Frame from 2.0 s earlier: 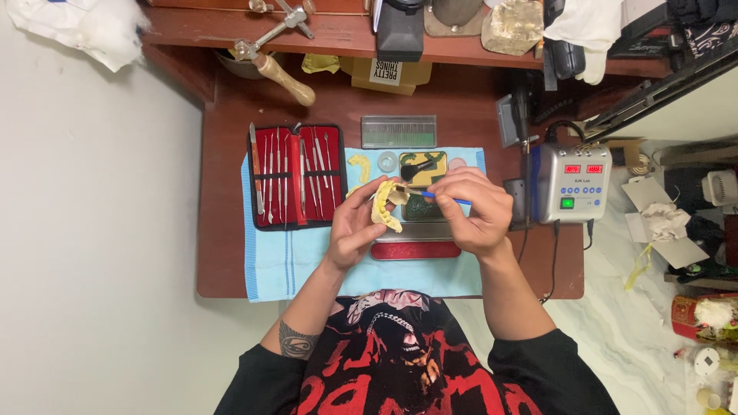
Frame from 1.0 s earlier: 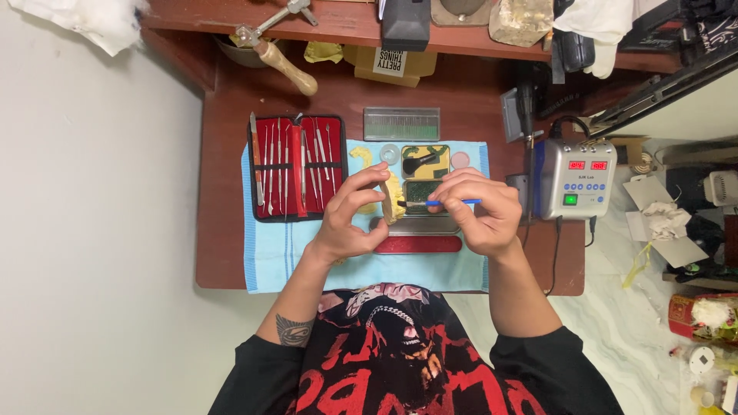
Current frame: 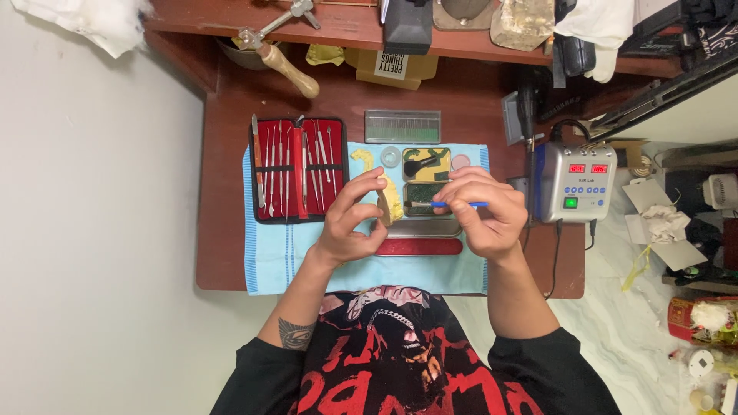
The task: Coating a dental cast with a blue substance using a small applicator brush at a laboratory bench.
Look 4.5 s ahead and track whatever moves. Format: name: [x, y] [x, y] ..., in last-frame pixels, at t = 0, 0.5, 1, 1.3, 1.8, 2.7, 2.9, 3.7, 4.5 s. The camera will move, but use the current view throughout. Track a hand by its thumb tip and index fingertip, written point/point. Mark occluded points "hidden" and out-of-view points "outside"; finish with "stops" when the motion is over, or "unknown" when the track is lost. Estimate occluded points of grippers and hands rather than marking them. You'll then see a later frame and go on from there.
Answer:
blue applicator brush: [447, 204] [449, 201] [449, 202] [440, 211] [447, 209] [440, 196] [431, 198] [433, 202] [425, 200]
left hand: [381, 214]/[382, 213] [385, 211]/[381, 224] [384, 212]/[380, 227] [386, 217]/[381, 231] [387, 218]/[383, 233] [376, 227]/[367, 199] [376, 225]/[373, 197] [364, 209]/[380, 190] [358, 192]/[392, 187]
right hand: [453, 200]/[449, 207] [462, 196]/[454, 203] [467, 202]/[453, 203] [461, 213]/[441, 216] [472, 211]/[450, 213] [460, 207]/[442, 202] [444, 210]/[430, 205] [444, 217]/[435, 210] [434, 220]/[424, 211]

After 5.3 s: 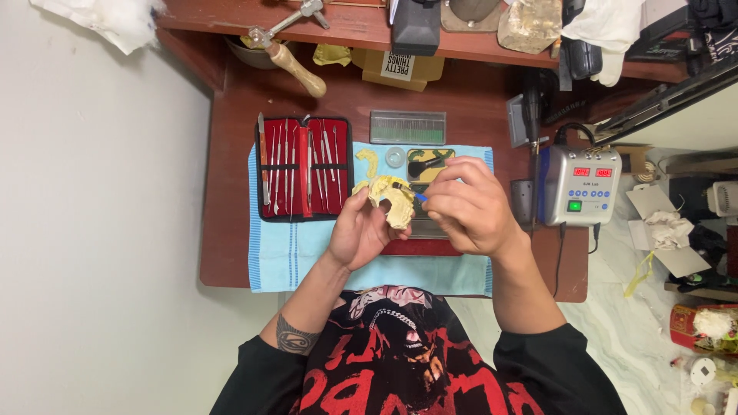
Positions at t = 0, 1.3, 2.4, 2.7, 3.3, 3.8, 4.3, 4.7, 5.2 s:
yellow dental arch cast: [392, 202] [390, 197] [377, 188] [377, 188] [373, 188] [371, 188] [385, 200] [396, 214] [395, 212]
blue applicator brush: [423, 198] [429, 196] [457, 167] [445, 176] [440, 180] stops
pink jar lid: hidden hidden hidden hidden hidden [464, 164] [443, 148] [396, 152] [394, 156]
left hand: [366, 190]/[399, 185] [368, 195]/[386, 184] [355, 190]/[370, 177] [358, 192]/[371, 178] [356, 192]/[368, 177] [353, 193]/[365, 178] [369, 200]/[381, 190] [381, 216]/[392, 205] [380, 213]/[391, 203]
right hand: [430, 214]/[424, 209] [435, 210]/[430, 206] [462, 171]/[464, 169] [450, 179]/[449, 174] [441, 172]/[439, 163] [465, 177]/[464, 153] [439, 161]/[437, 137] [399, 164]/[408, 156] [397, 166]/[398, 159]

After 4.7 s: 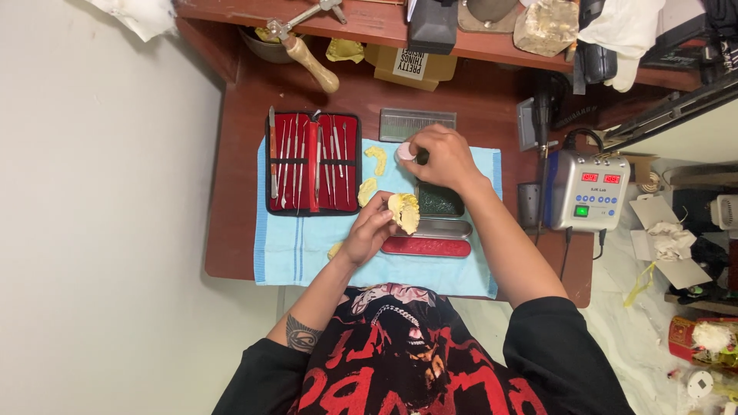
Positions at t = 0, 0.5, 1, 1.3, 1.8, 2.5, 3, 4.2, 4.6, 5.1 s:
pink jar lid: [406, 151] [403, 154] [401, 155] [435, 123] [463, 95] stops
small clear jar: [405, 159] [404, 160] [402, 160] [435, 128] [463, 98] stops
black power cable: [565, 258] [565, 258] [565, 258] [565, 258] [565, 258] [565, 258] [565, 258] [593, 285] [567, 276] [564, 272]
left hand: [389, 214]/[400, 204] [388, 211]/[398, 202] [386, 208]/[396, 199] [384, 207]/[393, 196] stops
right hand: [408, 163]/[418, 156] [406, 165]/[407, 158] [403, 168]/[408, 157] [430, 142]/[446, 117] [456, 107]/[475, 90] [450, 194]/[458, 206] [514, 202]/[516, 211] [568, 271]/[571, 277] [553, 270]/[557, 277] [544, 207]/[558, 206]

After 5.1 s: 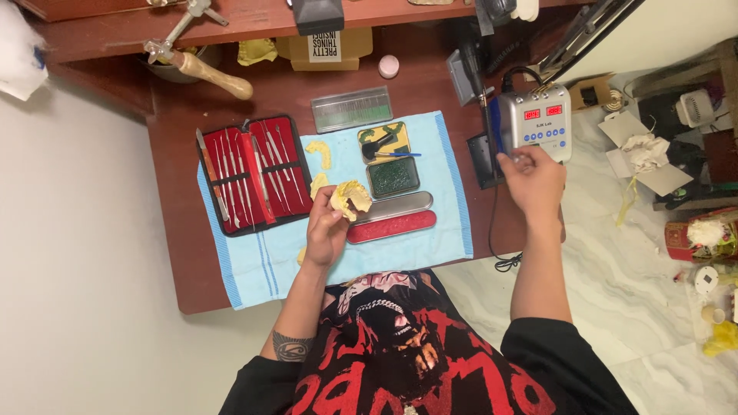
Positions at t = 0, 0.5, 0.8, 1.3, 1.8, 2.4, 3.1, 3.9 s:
left hand: [339, 212]/[342, 190] [331, 218]/[333, 196] [340, 214]/[342, 192] [355, 211]/[354, 188] [353, 211]/[351, 190] [352, 209]/[350, 188] [357, 213]/[350, 189] [373, 226]/[344, 206]
right hand: [501, 158]/[514, 154] [548, 151]/[541, 135] [546, 155]/[537, 139] [544, 149]/[538, 138] [546, 143]/[541, 139] [549, 140]/[538, 137] [535, 128]/[542, 146] [377, 222]/[375, 218]

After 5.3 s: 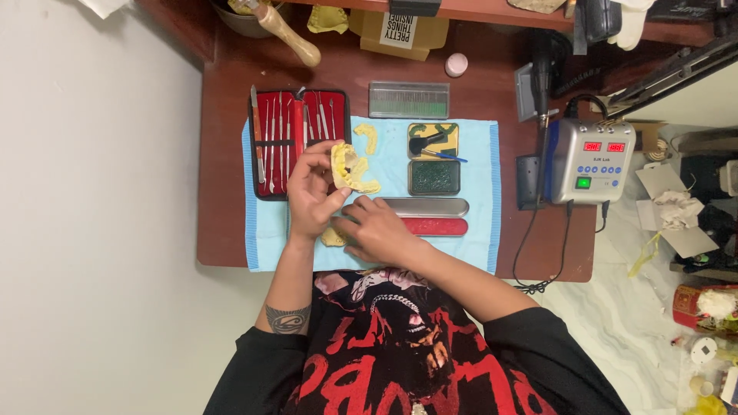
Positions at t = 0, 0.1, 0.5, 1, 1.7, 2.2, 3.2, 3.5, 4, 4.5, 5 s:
yellow dental arch cast: [347, 167] [346, 167] [323, 163] [339, 164] [351, 169] [362, 172] [394, 189] [394, 191] [385, 191] [371, 184] [369, 188]
beige partial dental cast: [333, 235] [333, 236] [354, 219] [394, 134] stops
left hand: [350, 189]/[330, 169] [349, 189]/[328, 169] [329, 184]/[306, 169] [344, 186]/[325, 169] [355, 189]/[335, 174] [367, 192]/[349, 176] [407, 217]/[383, 197] [408, 219]/[381, 192] [368, 204]/[381, 180] [355, 188]/[372, 176] [362, 202]/[365, 182]
right hand: [349, 247]/[335, 221] [345, 248]/[334, 225] [357, 232]/[348, 210] [399, 136]/[394, 113] [395, 144]/[388, 122] [397, 143]/[392, 120] [409, 203]/[402, 186] [409, 217]/[401, 195] [411, 221]/[400, 202] [421, 205]/[421, 195] [478, 157]/[477, 142]

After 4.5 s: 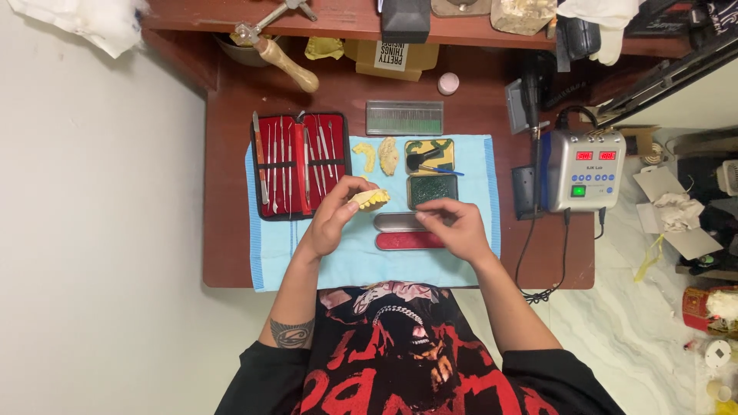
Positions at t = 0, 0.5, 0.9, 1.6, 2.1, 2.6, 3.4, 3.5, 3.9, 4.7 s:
yellow dental arch cast: [369, 199] [367, 204] [367, 202] [369, 202] [375, 197] [379, 197] [385, 200] stops
blue applicator brush: [441, 172] [441, 172] [441, 172] [448, 170] [469, 166] [443, 205] [425, 213] [424, 207] [428, 208] [430, 213]
left hand: [353, 204]/[370, 192] [361, 217]/[363, 198] [362, 215]/[361, 196] [364, 216]/[362, 197] [375, 217]/[366, 194] [376, 221]/[370, 195] [380, 223]/[376, 199] [380, 224]/[377, 200] stops
right hand: [419, 218]/[419, 208] [472, 168]/[470, 155] [460, 165]/[460, 156] [464, 181]/[460, 173] [474, 178]/[477, 169] [459, 214]/[467, 206] [432, 218]/[444, 215] [432, 211]/[443, 208] [438, 212]/[451, 210] [435, 217]/[447, 216]

